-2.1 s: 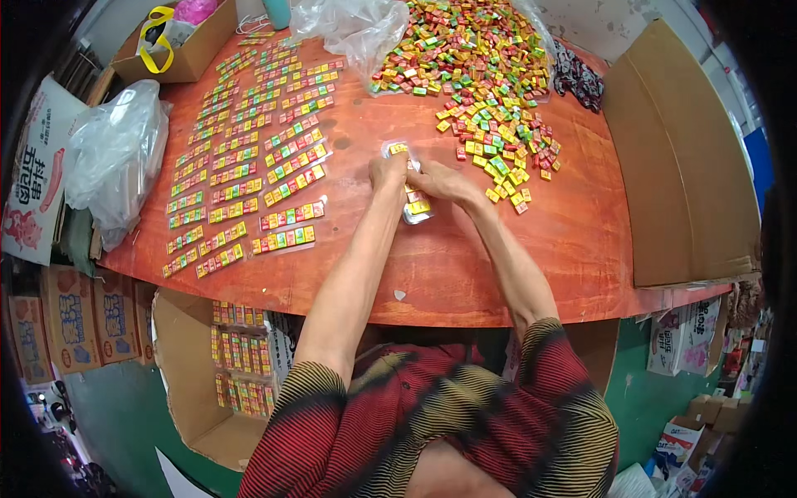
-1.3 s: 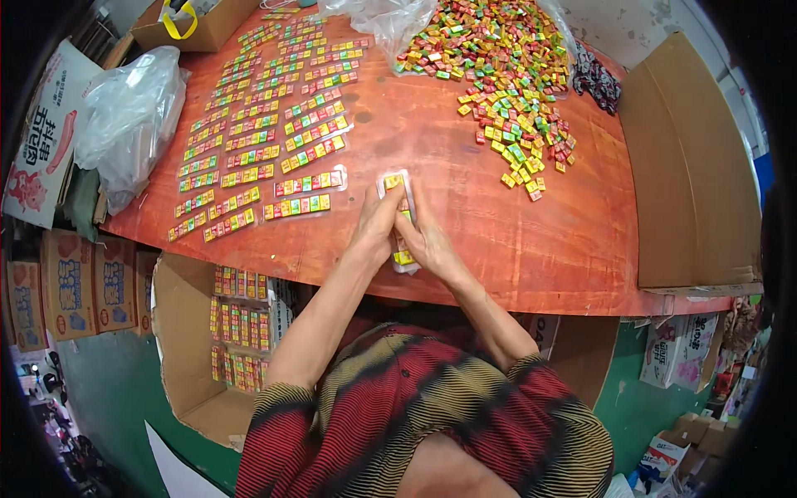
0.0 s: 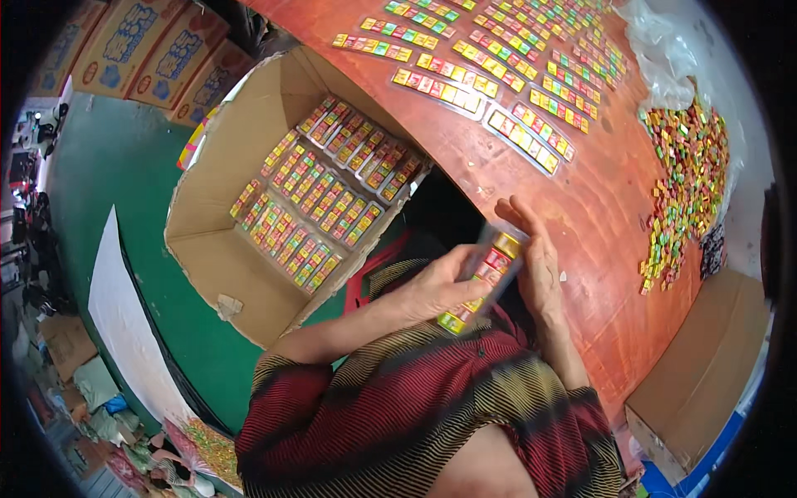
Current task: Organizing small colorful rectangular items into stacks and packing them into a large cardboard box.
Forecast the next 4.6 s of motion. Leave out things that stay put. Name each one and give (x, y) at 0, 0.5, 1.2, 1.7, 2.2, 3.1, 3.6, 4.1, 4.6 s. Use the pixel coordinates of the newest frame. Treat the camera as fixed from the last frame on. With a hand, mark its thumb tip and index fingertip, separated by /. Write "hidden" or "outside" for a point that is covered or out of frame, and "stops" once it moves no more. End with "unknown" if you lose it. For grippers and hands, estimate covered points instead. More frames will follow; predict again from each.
stack of clear candy trays: (481, 281) (346, 167) (375, 164) (371, 159) (365, 151) (365, 151) hidden hidden hidden
clear tray of colorful candies: (523, 141) (523, 141) (523, 141) (523, 141) (523, 141) (541, 223) (545, 242) (563, 226) (563, 232)
clear tray of colorful candies: (542, 129) (542, 129) (542, 129) (542, 129) (542, 129) (557, 207) (559, 223) (550, 234) hidden
clear tray of colorful candies: (559, 111) (559, 111) (559, 111) (559, 111) (559, 111) (565, 191) (583, 214) stops
clear tray of colorful candies: (569, 98) (569, 98) (569, 98) (569, 98) (560, 100) (579, 178) (604, 207) stops
clear tray of colorful candies: (573, 85) (573, 85) (573, 85) (573, 85) (569, 84) (593, 164) (612, 191) stops
clear tray of colorful candies: (577, 70) (577, 70) (577, 70) (577, 70) (578, 70) (604, 152) (623, 180) stops
left hand: (491, 285)/(493, 256) (351, 165)/(350, 159) (387, 163)/(382, 161) (389, 163)/(376, 151) (352, 135)/(345, 124) (544, 251)/(560, 207) (515, 229)/(527, 192) (536, 206)/(544, 179) (542, 215)/(545, 187)
right hand: (529, 237)/(513, 206) (513, 248)/(505, 223) (501, 269)/(495, 248) (492, 272)/(488, 249) (578, 96)/(585, 77) (587, 156)/(596, 144) (567, 265)/(580, 259) (577, 250)/(588, 246) (581, 256)/(590, 247)

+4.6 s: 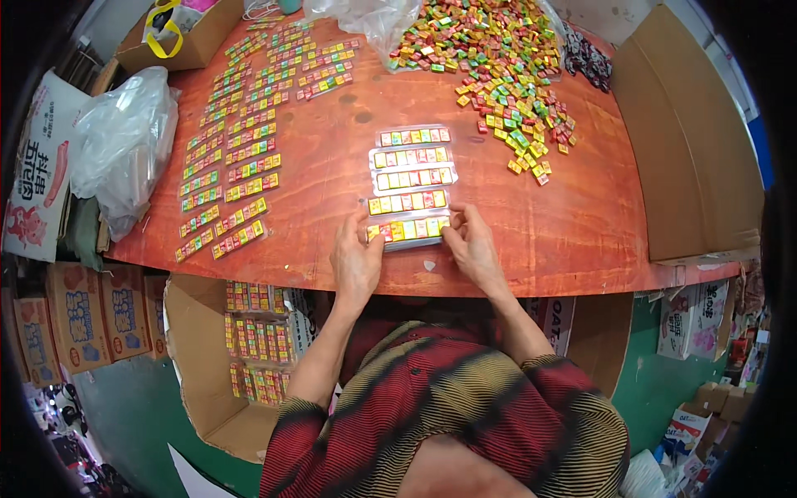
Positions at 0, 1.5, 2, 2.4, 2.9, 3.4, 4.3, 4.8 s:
clear tray of colorful candies: (408, 230) (419, 162) (423, 161) (413, 129) (402, 149) (391, 184) (253, 318) (286, 291)
left hand: (383, 236)/(367, 215) (400, 163)/(375, 149) (399, 160)/(378, 149) (401, 132)/(367, 119) (413, 137)/(371, 141) (400, 170)/(394, 169) (258, 308)/(254, 300) (289, 283)/(279, 274)
right hand: (449, 226)/(452, 209) (448, 162)/(460, 141) (448, 159)/(454, 143) (446, 129)/(447, 115) (419, 167)/(413, 152) (400, 212)/(399, 181) (333, 309)/(310, 270) (352, 319)/(335, 289)

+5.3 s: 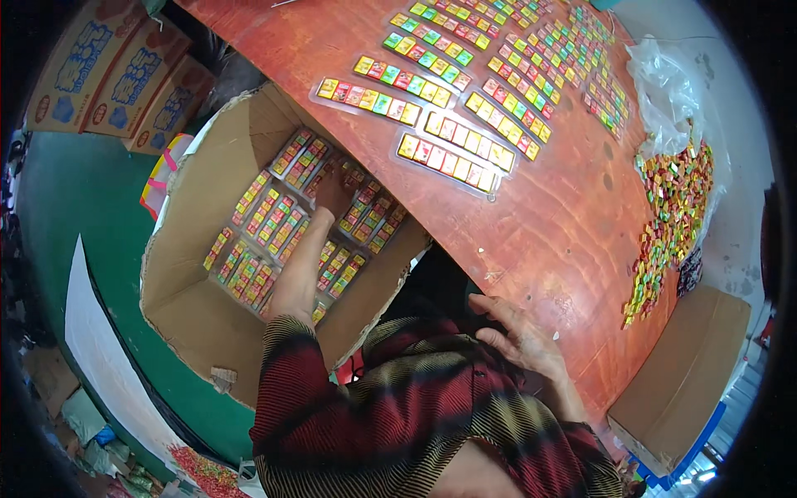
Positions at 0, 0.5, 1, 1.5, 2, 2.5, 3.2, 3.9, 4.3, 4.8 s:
clear tray of colorful candies: (447, 163) (447, 163) (447, 163) (463, 198) (519, 288) (542, 308) (551, 295) (565, 273) (562, 277) (574, 250)
clear tray of colorful candies: (470, 141) (470, 141) (470, 141) (480, 175) (531, 265) (547, 281) (545, 275) hidden hidden hidden
clear tray of colorful candies: (502, 126) (502, 126) (491, 125) (502, 158) (554, 248) (561, 259) (561, 259) (561, 259) (561, 259) hidden
clear tray of colorful candies: (517, 110) (517, 110) (510, 108) (518, 137) (567, 230) (582, 220) stops
clear tray of colorful candies: (522, 88) (522, 88) (517, 86) (524, 114) (577, 210) (595, 205) stops
clear tray of colorful candies: (530, 76) (530, 76) (529, 73) (537, 98) (591, 195) (598, 207) (598, 207) hidden hidden hidden
left hand: (357, 186)/(346, 159) (353, 182)/(351, 169) (435, 186)/(432, 142) (488, 227)/(497, 176) (530, 309)/(546, 266) (541, 317)/(556, 278) (518, 278)/(528, 249) (550, 250)/(550, 218) (545, 257)/(548, 223) (560, 233)/(555, 197)
right hand: (482, 338)/(480, 298) (535, 264)/(533, 232) (499, 96)/(512, 67) (506, 127)/(514, 95) (560, 223)/(571, 193) (583, 239)/(593, 219) (559, 302)/(572, 289) (573, 279)/(587, 268) (572, 282)/(582, 267) (581, 258)/(593, 246)

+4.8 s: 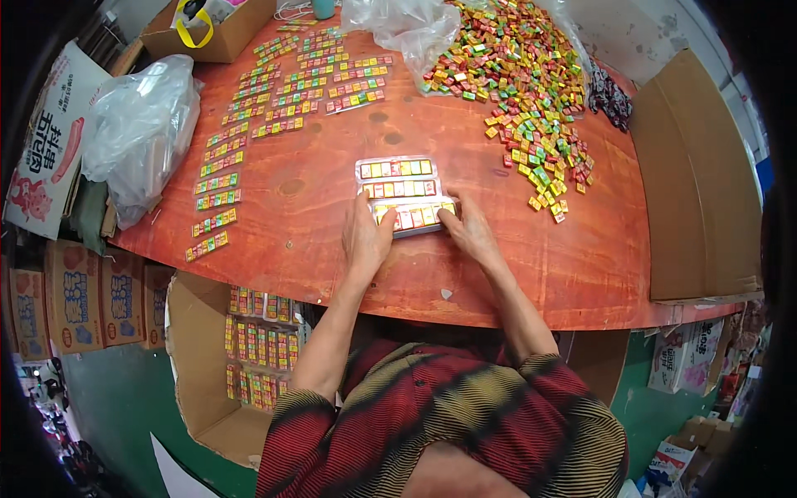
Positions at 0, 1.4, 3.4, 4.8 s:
clear tray of colorful candies: (413, 217) (391, 160) (279, 284) hidden
left hand: (396, 216)/(370, 196) (384, 158)/(342, 151) (292, 287)/(283, 279) (214, 303)/(211, 299)
right hand: (445, 212)/(454, 192) (422, 160)/(417, 150) (347, 275)/(336, 257) (254, 183)/(246, 158)

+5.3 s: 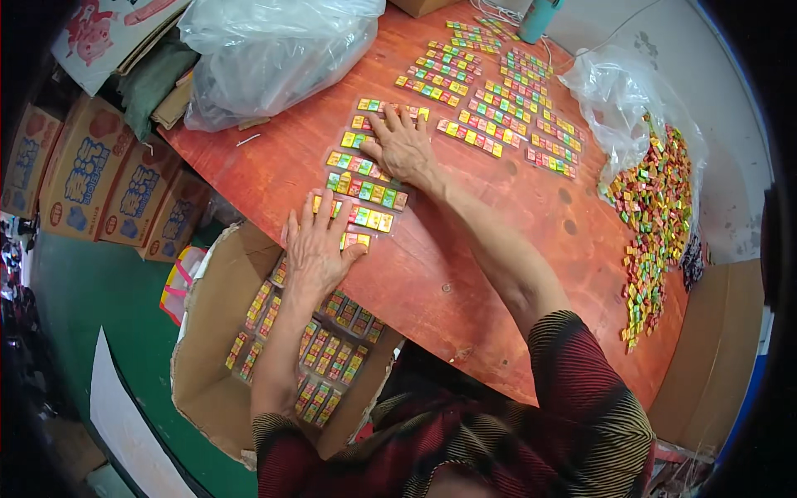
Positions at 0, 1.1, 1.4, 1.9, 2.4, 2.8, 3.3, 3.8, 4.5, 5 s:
clear tray of colorful candies: (327, 238) (421, 323) (429, 329) (496, 348) (498, 352) (516, 329) (526, 313) (519, 291) (455, 236) (456, 237)
clear tray of colorful candies: (352, 215) (445, 301) (452, 307) (515, 328) (512, 323) hidden hidden hidden hidden hidden
clear tray of colorful candies: (367, 190) (367, 190) (451, 273) (525, 297) (523, 294) (523, 294) (523, 294) (517, 306) hidden hidden
clear tray of colorful candies: (366, 167) (458, 239) (460, 242) (460, 242) (460, 242) (460, 242) (460, 242) (460, 242) (457, 254) hidden
clear tray of colorful candies: (377, 146) (475, 218) stops
clear tray of colorful candies: (387, 127) (473, 193) stops
clear tray of colorful candies: (394, 110) (484, 175) stops
left hand: (371, 250)/(348, 201) (459, 340)/(439, 290) (465, 347)/(448, 301) (513, 356)/(505, 315) (471, 346)/(470, 318) (492, 320)/(491, 290) (499, 306)/(494, 274) (502, 285)/(488, 253) (433, 230)/(403, 196) (436, 231)/(407, 196)
right hand: (364, 146)/(374, 114) (438, 257)/(431, 237) (461, 300)/(450, 281) (542, 321)/(547, 301) (516, 366)/(530, 352) (539, 344)/(551, 329) (539, 325)/(549, 305) (537, 300)/(548, 280) (481, 249)/(495, 227) (477, 249)/(487, 229)

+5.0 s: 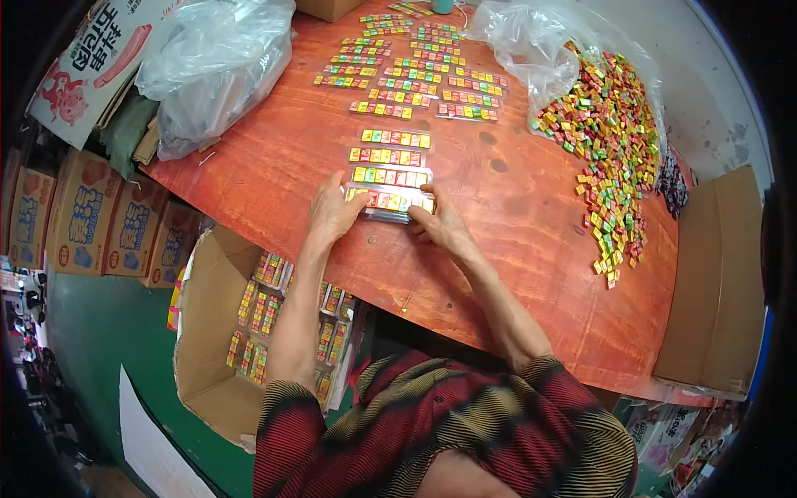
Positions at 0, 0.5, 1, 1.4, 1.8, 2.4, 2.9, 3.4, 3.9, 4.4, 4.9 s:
clear tray of colorful candies: (389, 200) (398, 176) (395, 179) (396, 145) (393, 166) (399, 174) (348, 227) (248, 277) (281, 276) (293, 262) (289, 271)
left hand: (369, 199)/(341, 175) (376, 177)/(351, 158) (376, 176)/(354, 159) (377, 149)/(343, 126) (376, 160)/(341, 138) (404, 165)/(357, 165) (353, 203)/(349, 192) (248, 269)/(254, 255) (287, 267)/(288, 262) (312, 262)/(308, 250) (306, 271)/(295, 259)
right hand: (413, 208)/(424, 189) (424, 185)/(429, 165) (421, 182)/(426, 165) (420, 155)/(429, 141) (421, 178)/(430, 172) (401, 183)/(400, 163) (342, 235)/(356, 184) (311, 249)/(318, 210) (398, 258)/(386, 243) (400, 264)/(390, 251) (393, 269)/(383, 257)

